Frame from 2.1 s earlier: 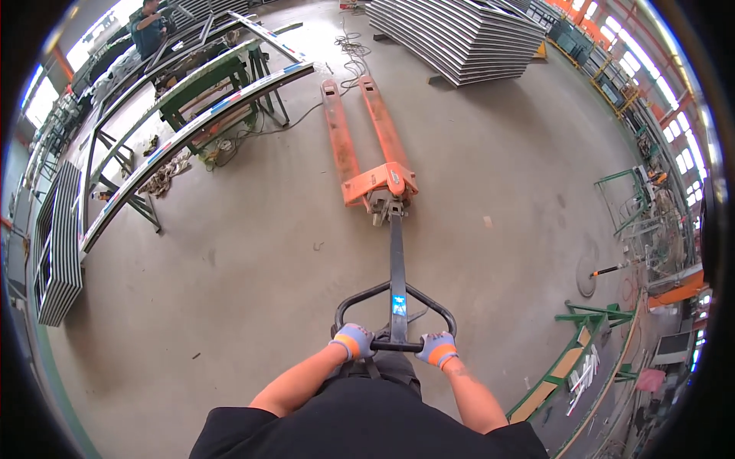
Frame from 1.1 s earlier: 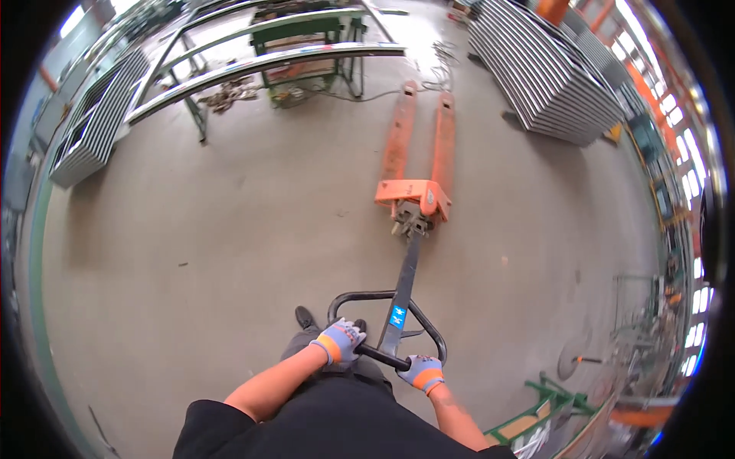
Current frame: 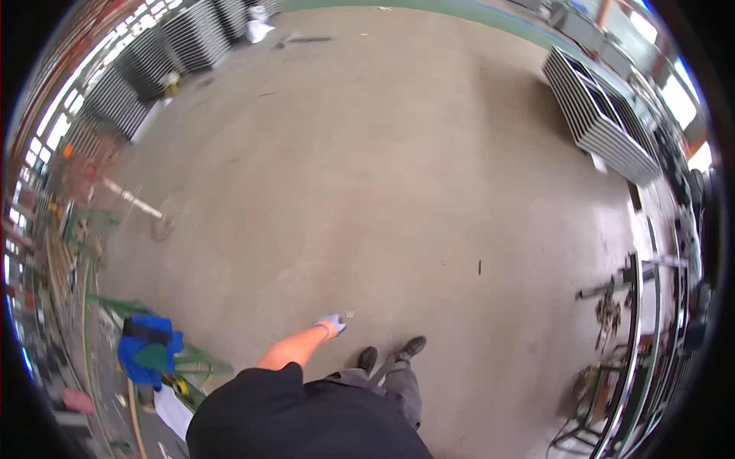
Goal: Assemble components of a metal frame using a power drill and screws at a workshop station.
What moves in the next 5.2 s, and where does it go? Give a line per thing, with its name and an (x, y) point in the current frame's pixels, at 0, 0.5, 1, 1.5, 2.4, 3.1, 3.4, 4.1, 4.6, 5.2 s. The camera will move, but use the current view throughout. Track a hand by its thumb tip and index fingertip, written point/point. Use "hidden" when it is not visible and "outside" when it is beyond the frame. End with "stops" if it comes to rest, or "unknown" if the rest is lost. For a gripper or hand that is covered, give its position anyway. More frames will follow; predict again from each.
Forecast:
orange pallet jack: outside (502, 449) (496, 416) (494, 349) hidden (453, 58) (428, 49) (393, 27) (371, 13) (351, 6)
left hand: (344, 325)/(338, 324) (332, 290)/(330, 294) (330, 250)/(328, 253) (361, 173)/(362, 175) (323, 159)/(321, 162) (315, 79)/(313, 83) (303, 83)/(302, 85) (294, 51)/(292, 55) (278, 55)/(278, 57) (262, 52)/(262, 54)
right hand: (502, 422)/(496, 427) outside (476, 434)/(472, 436) (510, 338)/(504, 339) (496, 133)/(485, 145) (427, 67)/(420, 80) (417, 50)/(412, 60) (385, 28)/(387, 36) (369, 15)/(366, 17) (347, 10)/(345, 13)

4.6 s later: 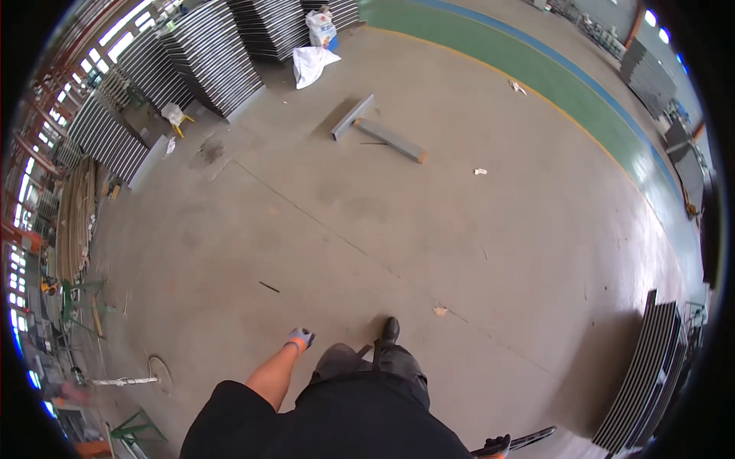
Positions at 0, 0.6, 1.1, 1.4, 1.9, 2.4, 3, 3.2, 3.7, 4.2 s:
orange pallet jack: (517, 443) (513, 346) (472, 246) (420, 211) (346, 165) (332, 100) (310, 62) (278, 62) (246, 51) (293, 104)
left hand: (312, 333)/(310, 337) (287, 265)/(286, 271) (285, 177)/(285, 183) (265, 181)/(264, 187) (288, 128)/(286, 131) (314, 98)/(317, 103) (313, 91)/(316, 93) (298, 87)/(300, 85) (266, 74)/(267, 74) (258, 43)/(258, 36)
right hand: (511, 437)/(503, 438) (507, 356)/(497, 358) (467, 255)/(464, 266) (456, 191)/(455, 203) (415, 156)/(421, 166) (331, 119)/(336, 125) (287, 93)/(293, 93) (272, 96)/(280, 94) (240, 91)/(246, 89) (233, 156)/(232, 161)

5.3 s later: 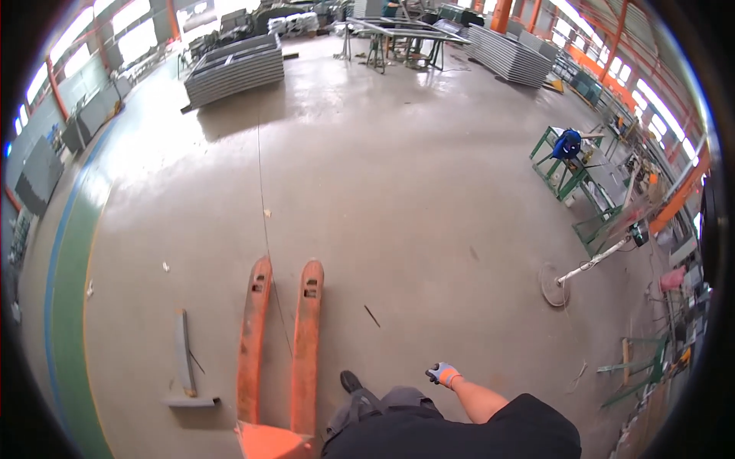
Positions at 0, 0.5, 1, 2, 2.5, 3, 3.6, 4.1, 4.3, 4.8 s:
orange pallet jack: (276, 430) (292, 307) (292, 307) hidden hidden hidden hidden hidden hidden hidden
left hand: (254, 399)/(249, 398) (374, 245)/(372, 239) (342, 244)/(338, 241) (402, 132)/(398, 136) (408, 119)/(405, 121) (447, 72)/(445, 75) (436, 88)/(433, 89) (468, 60)/(467, 62) (461, 70)/(460, 72) (464, 68)/(464, 69)
right hand: (428, 372)/(431, 375) (441, 345)/(442, 351) (462, 257)/(462, 260) (472, 180)/(474, 183) (480, 127)/(480, 128) (481, 117)/(481, 119) (490, 92)/(490, 93) (491, 97)/(492, 99) (497, 94)/(497, 95) (504, 78)/(503, 78)

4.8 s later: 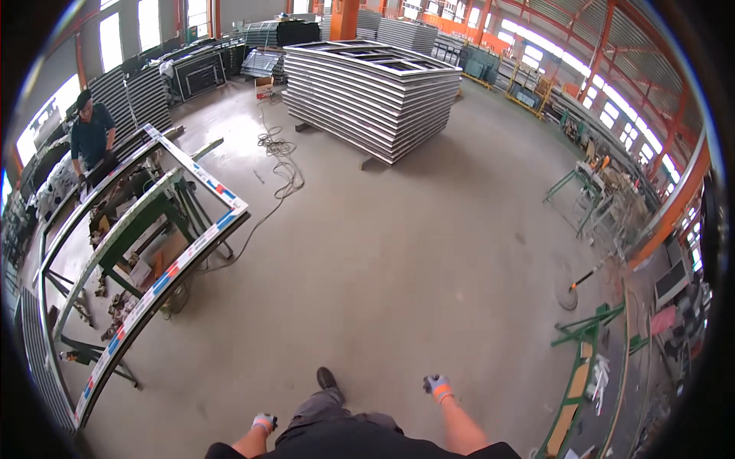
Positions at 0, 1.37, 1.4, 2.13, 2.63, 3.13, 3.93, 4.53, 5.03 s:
left hand: (276, 417)/(277, 424) (269, 178)/(268, 184) (265, 172)/(264, 178) (236, 148)/(237, 153) (206, 134)/(206, 137) (193, 131)/(192, 135) (151, 138)/(148, 141) (148, 154)/(148, 160) (150, 150)/(150, 156)
right hand: (425, 377)/(423, 380) (354, 213)/(358, 215) (353, 212)/(357, 212) (298, 123)/(299, 124) (276, 131)/(278, 131) (247, 133)/(249, 134) (195, 125)/(196, 126) (148, 129)/(147, 130) (144, 143)/(145, 144)

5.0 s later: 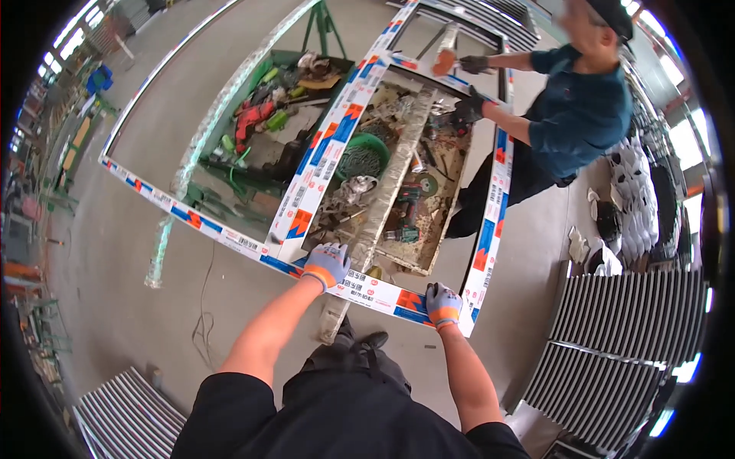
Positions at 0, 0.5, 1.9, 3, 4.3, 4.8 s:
green cordless drill: (407, 216) (407, 216) (412, 205) (437, 242) (478, 207) (476, 206)
left hand: (349, 258)/(343, 248) (355, 256)/(349, 250) (337, 254)/(332, 246) (348, 254)/(339, 246) (378, 149)/(374, 142) (377, 137)/(378, 134)
right hand: (430, 287)/(434, 292) (439, 284)/(441, 291) (412, 232)/(413, 226) (437, 252)/(432, 241) (473, 225)/(469, 204) (473, 230)/(470, 212)

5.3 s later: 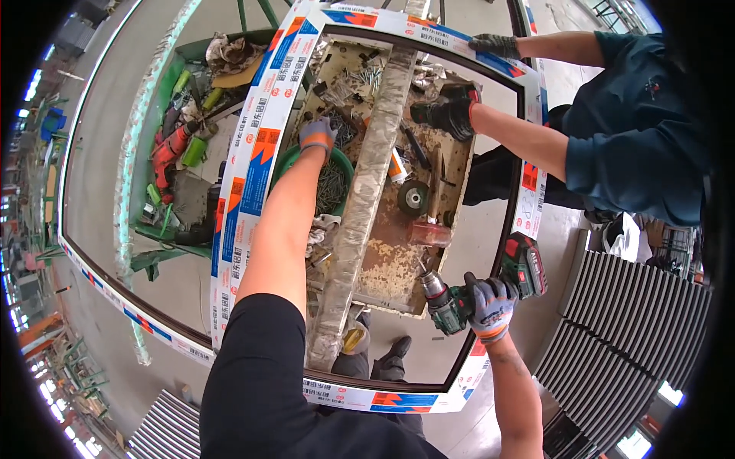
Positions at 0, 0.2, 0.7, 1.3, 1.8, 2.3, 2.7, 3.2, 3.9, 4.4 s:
green cordless drill: (480, 291) (482, 290) (477, 283) (440, 393) (424, 405) (407, 396) (366, 378) (334, 356) (322, 352) (321, 349)
metal screw: hidden hidden hidden hidden (342, 397) (339, 378) (288, 323) (264, 305) stops
left hand: (334, 131)/(324, 123) (336, 122)/(320, 119) (321, 285)/(324, 282) (312, 378)/(325, 374) (322, 393)/(338, 391) (321, 376)/(329, 375) (250, 251)/(214, 218) (264, 243)/(232, 204) stops
right hand: (471, 299)/(470, 276) (474, 298)/(470, 274) (469, 292)/(468, 272) (437, 400)/(431, 391) (418, 413)/(413, 406) (408, 403)/(400, 393) (366, 377)/(354, 365) (325, 344)/(313, 341) (315, 343)/(306, 345) (312, 346)/(311, 345)

